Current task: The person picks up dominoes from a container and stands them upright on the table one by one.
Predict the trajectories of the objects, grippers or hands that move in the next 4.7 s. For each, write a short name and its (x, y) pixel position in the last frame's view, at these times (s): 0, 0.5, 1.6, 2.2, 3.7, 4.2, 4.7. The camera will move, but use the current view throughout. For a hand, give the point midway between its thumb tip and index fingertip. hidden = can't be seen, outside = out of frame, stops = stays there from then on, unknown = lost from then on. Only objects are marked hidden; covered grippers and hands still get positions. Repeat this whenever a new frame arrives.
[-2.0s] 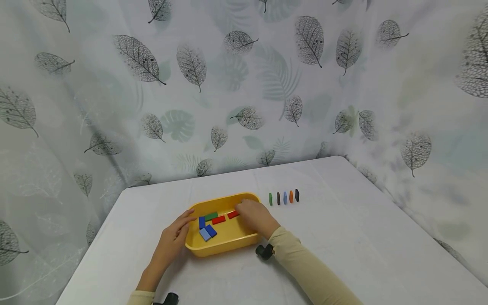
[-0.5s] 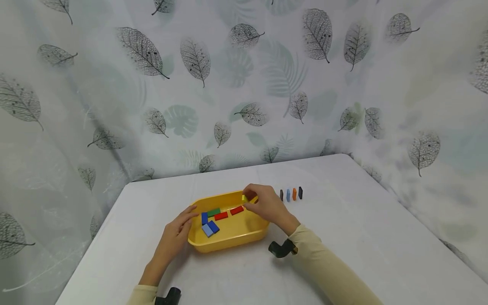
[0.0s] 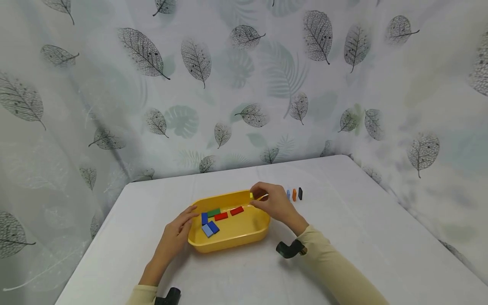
yellow domino: (252, 196) (262, 193) (275, 196) (276, 199) (277, 204) stops
right hand: (253, 198) (262, 195) (275, 198) (277, 200) (278, 205) (276, 197) (253, 200)

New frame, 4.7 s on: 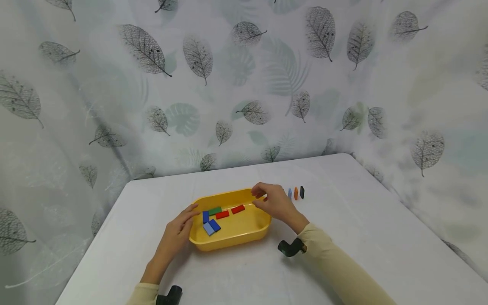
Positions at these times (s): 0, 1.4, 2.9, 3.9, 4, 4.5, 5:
red domino: (238, 209) (236, 212) (236, 211) (239, 205) (240, 204) (244, 201) (252, 197)
right hand: (254, 198) (238, 216) (234, 215) (237, 209) (237, 208) (242, 204) (249, 201)

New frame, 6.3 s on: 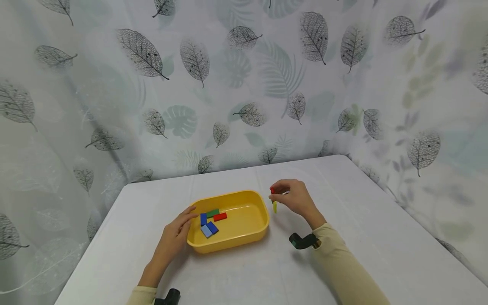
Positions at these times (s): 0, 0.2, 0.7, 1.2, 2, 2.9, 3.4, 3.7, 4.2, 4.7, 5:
red domino: (273, 191) (275, 192) (281, 193) (282, 197) (283, 204) stops
right hand: (272, 194) (274, 195) (281, 195) (282, 199) (283, 204) (283, 204) (282, 196) (267, 196) (237, 204) (218, 216) (214, 220)

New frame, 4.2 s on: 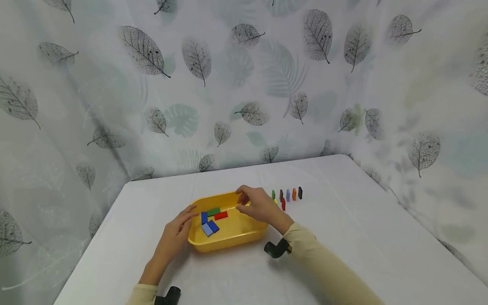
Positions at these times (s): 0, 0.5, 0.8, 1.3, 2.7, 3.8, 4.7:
dark blue domino: (213, 226) (213, 226) (213, 226) (211, 224) (210, 222) (212, 221) (217, 214)
right hand: (238, 203) (220, 214) (215, 219) (211, 225) (213, 229) (211, 224) (217, 218)

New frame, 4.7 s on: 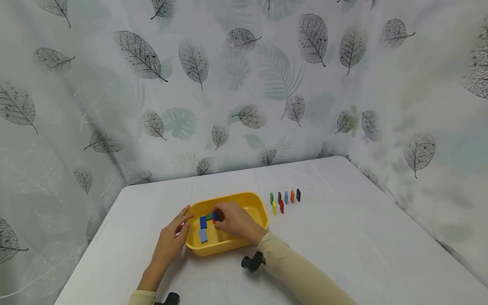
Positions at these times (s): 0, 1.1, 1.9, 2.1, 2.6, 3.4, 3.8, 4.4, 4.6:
dark blue domino: (216, 217) (235, 206) (247, 197) (250, 195) (260, 192) (277, 189) (281, 191) (287, 193) (288, 194)
right hand: (216, 221) (234, 209) (246, 199) (250, 197) (260, 195) (277, 191) (282, 192) (288, 193) (289, 195)

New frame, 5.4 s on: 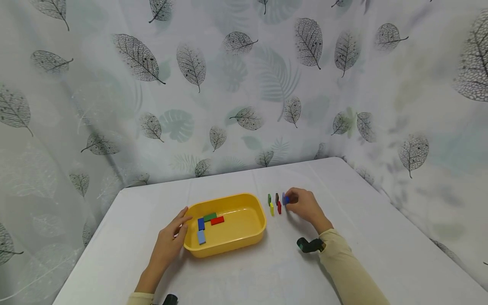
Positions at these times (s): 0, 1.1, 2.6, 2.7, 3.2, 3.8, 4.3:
right hand: (288, 202) (288, 206) (237, 205) (232, 208) (219, 218) (218, 228) (221, 227)

